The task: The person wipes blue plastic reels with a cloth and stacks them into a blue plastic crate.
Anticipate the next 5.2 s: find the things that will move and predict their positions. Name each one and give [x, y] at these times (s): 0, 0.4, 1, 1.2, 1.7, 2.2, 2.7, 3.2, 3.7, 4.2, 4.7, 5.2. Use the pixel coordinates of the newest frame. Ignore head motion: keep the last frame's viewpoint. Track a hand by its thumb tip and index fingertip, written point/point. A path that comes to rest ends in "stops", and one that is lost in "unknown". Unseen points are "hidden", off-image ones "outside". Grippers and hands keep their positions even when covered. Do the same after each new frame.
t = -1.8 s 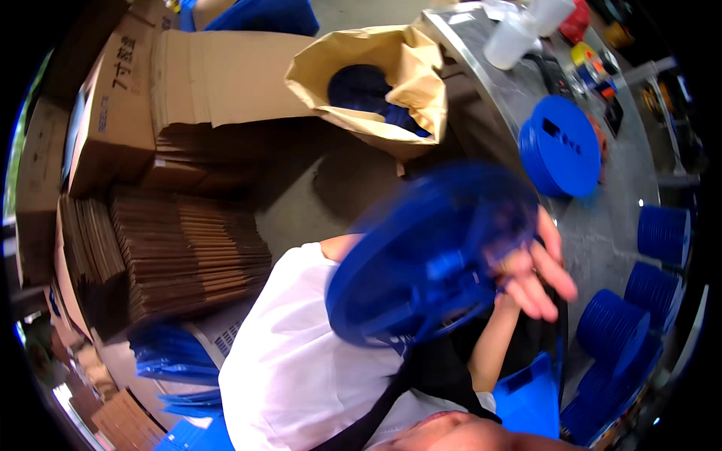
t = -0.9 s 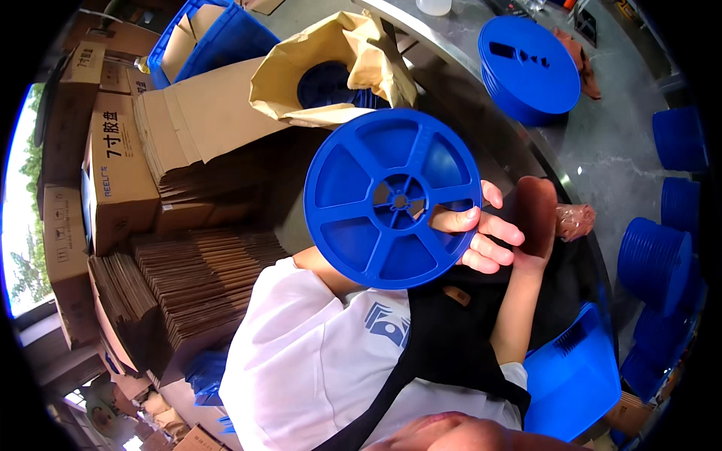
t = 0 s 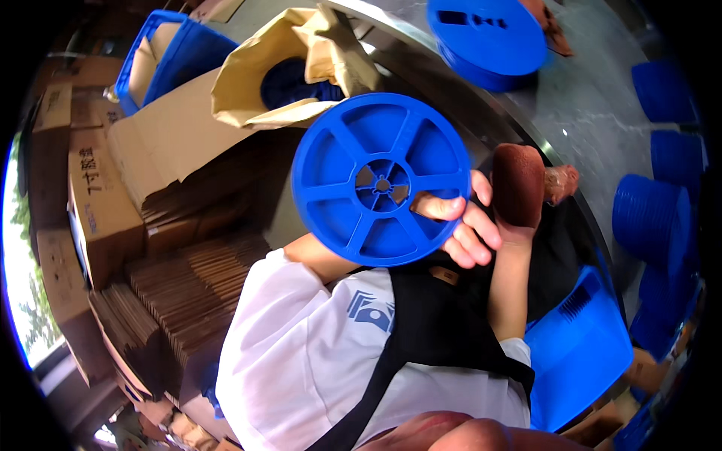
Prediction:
brown cloth wiping pad: [525, 185] [569, 235] [556, 249] [559, 244] [502, 228] [506, 241] [563, 251] [567, 260] [581, 265] [673, 247] [635, 271] [575, 240]
blue plastic reel: [381, 180] [485, 186] [495, 187] [502, 190] [506, 191] [503, 189] [422, 35] [578, 99] [574, 107] stops
stack of blue plastic reels: [666, 225] [666, 225] [666, 225] [666, 225] [666, 225] [666, 225] [666, 225] [666, 225] [666, 225] [684, 260] hidden [642, 236]
left hand: [470, 199]/[485, 200] [457, 183]/[451, 164] [437, 174]/[456, 161] [451, 181]/[460, 163] [454, 193]/[459, 162] [453, 193]/[459, 160] [347, 89]/[327, 47] [548, 93]/[540, 70] [456, 124]/[458, 116] [660, 172]/[648, 165] [615, 174]/[618, 149] [501, 181]/[495, 141]
right hand: [532, 187]/[516, 165] [591, 231]/[581, 193] [579, 235]/[572, 209] [576, 235]/[564, 201] [504, 229]/[519, 220] [512, 245]/[519, 235] [562, 248]/[564, 239] [567, 257]/[568, 248] [583, 273]/[590, 258] [677, 263]/[676, 243] [640, 280]/[649, 256] [589, 253]/[584, 220]

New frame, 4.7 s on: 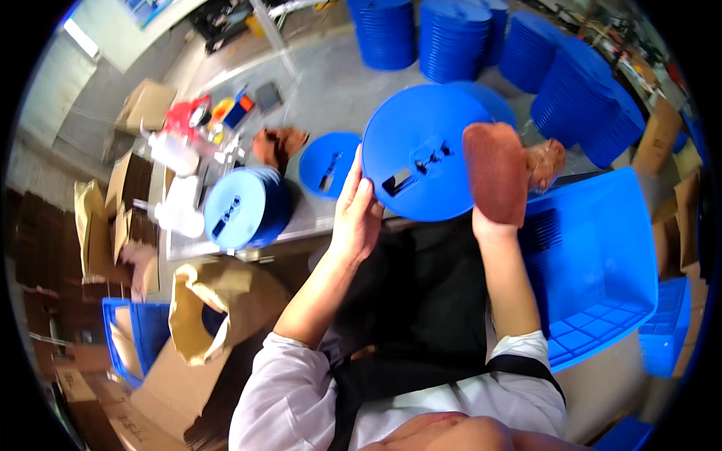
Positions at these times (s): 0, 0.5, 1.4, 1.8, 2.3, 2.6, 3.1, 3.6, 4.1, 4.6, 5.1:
brown cloth wiping pad: [503, 171] [431, 235] [329, 302] [450, 200] [370, 322] [291, 284] [399, 252] [332, 278] [441, 219] [334, 350] [384, 307]
stack of blue plastic reels: [426, 153] [363, 246] [372, 240] [371, 244] [366, 273] [366, 284] [351, 294] [350, 296] [349, 290] [353, 285] [337, 293]
left hand: [366, 178]/[366, 151] [332, 276]/[318, 251] [325, 279]/[330, 254] [344, 278]/[333, 247] [352, 280]/[341, 243] [365, 274]/[347, 242] [349, 287]/[334, 260] [340, 296]/[333, 261] [340, 287]/[334, 254] [363, 278]/[340, 243] [349, 283]/[326, 250]
right hand: [513, 169]/[500, 142] [444, 230]/[427, 212] [345, 289]/[334, 275] [439, 201]/[440, 191] [362, 329]/[365, 305] [302, 288]/[289, 265] [395, 259]/[403, 234] [354, 281]/[341, 259] [430, 218]/[432, 211] [336, 345]/[328, 330] [388, 302]/[382, 289]

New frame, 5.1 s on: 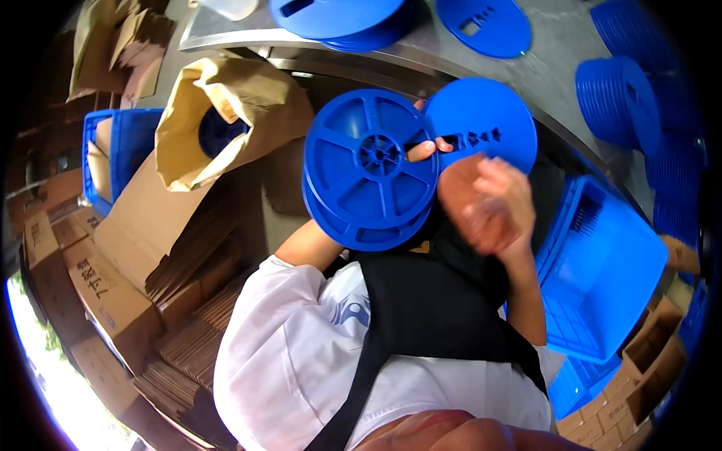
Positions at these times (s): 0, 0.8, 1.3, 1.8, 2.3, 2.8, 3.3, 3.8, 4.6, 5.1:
brown cloth wiping pad: [474, 203] [418, 149] [558, 158] [361, 237] [516, 171] [528, 129] [515, 150] [479, 162] [529, 151] [472, 113]
stack of blue plastic reels: [420, 153] [395, 164] [408, 149] [428, 146] [400, 157] [402, 163] hidden hidden [397, 166] [386, 169]
left hand: [441, 150]/[421, 95] [428, 163]/[417, 103] [438, 158]/[429, 99] [447, 154]/[436, 96] [431, 145]/[414, 94] [424, 155]/[412, 100] unknown
right hand: [478, 199]/[485, 183] [449, 157]/[454, 132] [553, 153]/[551, 143] [366, 226]/[369, 202] [507, 166]/[521, 150] [521, 129]/[537, 119] [512, 154]/[524, 134] [464, 162]/[477, 140] [520, 158]/[542, 140] [489, 126]/[497, 101]

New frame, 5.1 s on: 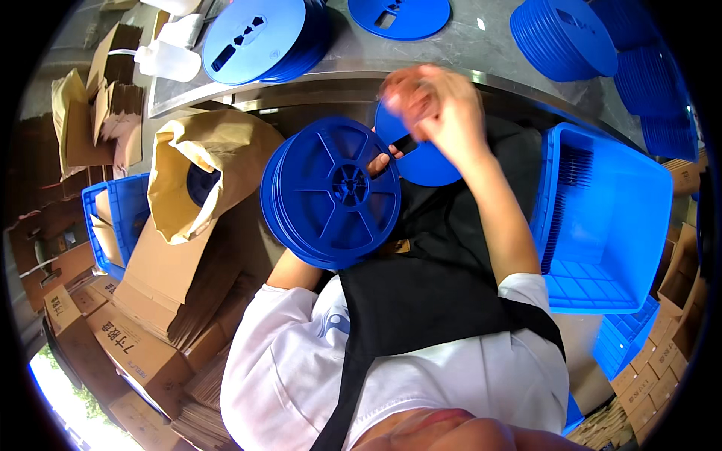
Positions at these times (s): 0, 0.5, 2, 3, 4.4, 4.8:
brown cloth wiping pad: [408, 101] [496, 119] [502, 165] [512, 164] [560, 122] [535, 107]
stack of blue plastic reels: [352, 180] [350, 178] outside [384, 3] stops
blue plastic reel: hidden [421, 121] outside outside outside [462, 23]
left hand: [382, 153]/[379, 120] [384, 148]/[384, 123] outside outside [416, 22]/outside [449, 46]/[398, 4]
right hand: [431, 108]/[427, 81] [479, 118]/[496, 101] [500, 170]/[490, 146] [511, 168]/[504, 146] [578, 107]/[549, 74] [556, 102]/[543, 73]

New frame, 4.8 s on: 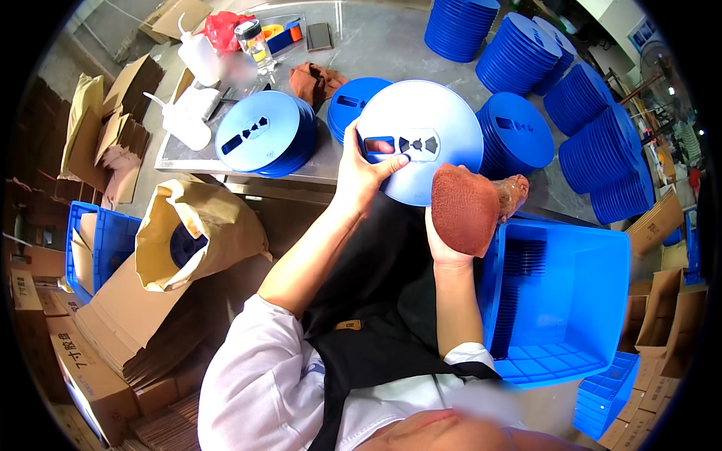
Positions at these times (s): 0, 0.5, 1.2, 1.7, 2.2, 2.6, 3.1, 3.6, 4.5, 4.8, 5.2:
brown cloth wiping pad: [472, 209] [471, 208] [520, 227] [559, 139] [536, 186] [426, 231] [484, 231] [445, 217] [479, 236] [370, 292] [367, 268]
blue plastic reel: [419, 142] [418, 142] [360, 105] [381, 115] stops
stack of blue plastic reels: [516, 133] [516, 133] [516, 133] [508, 132] [492, 150] [376, 220] [390, 212] [386, 217] [398, 235] [379, 246] [357, 245]
left hand: [407, 161]/[373, 123] [394, 159]/[373, 125] [334, 105]/[316, 93] [482, 108]/[466, 107] [442, 152]/[436, 126] [330, 227]/[329, 206] [346, 238]/[328, 210] [352, 247]/[336, 213] [365, 247]/[353, 212] [371, 246]/[367, 216] [354, 249]/[346, 217]
right hand: [491, 202]/[479, 179] [494, 207]/[473, 175] [542, 223]/[531, 193] [570, 145]/[559, 130] [552, 188]/[539, 165] [439, 233]/[427, 218] [472, 224]/[493, 197] [433, 216]/[451, 199] [477, 230]/[459, 211] [363, 288]/[368, 271] [378, 269]/[373, 245]

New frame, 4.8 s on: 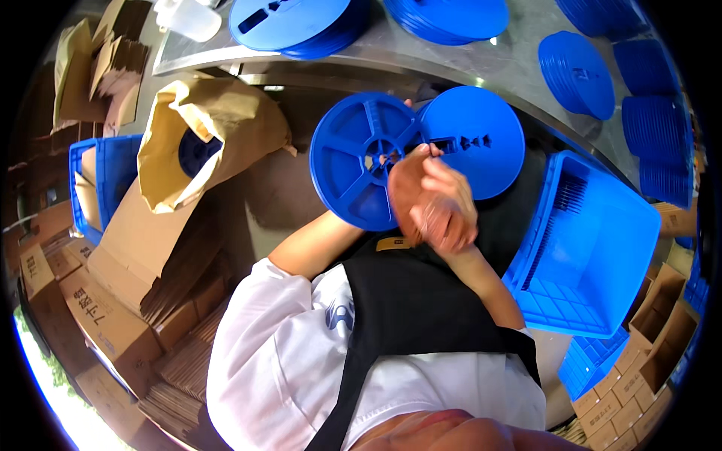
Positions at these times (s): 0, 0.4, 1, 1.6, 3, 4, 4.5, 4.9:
brown cloth wiping pad: [424, 205] [420, 174] [468, 155] [471, 154] [430, 143] [514, 123] [382, 218] [407, 171]
stack of blue plastic reels: [434, 150] [407, 145] [395, 156] [390, 154] [372, 160] [378, 155] hidden hidden
left hand: [425, 148]/[418, 111] [404, 149]/[392, 111] [388, 158]/[379, 119] [391, 154]/[394, 117] [387, 154]/[371, 118] [388, 150]/[391, 117] unknown
right hand: [416, 199]/[425, 180] [432, 176]/[430, 148] [465, 158]/[478, 134] [471, 151]/[474, 132] [430, 153]/[443, 124] [506, 118]/[504, 111] [376, 212]/[382, 192] [417, 175]/[417, 151]

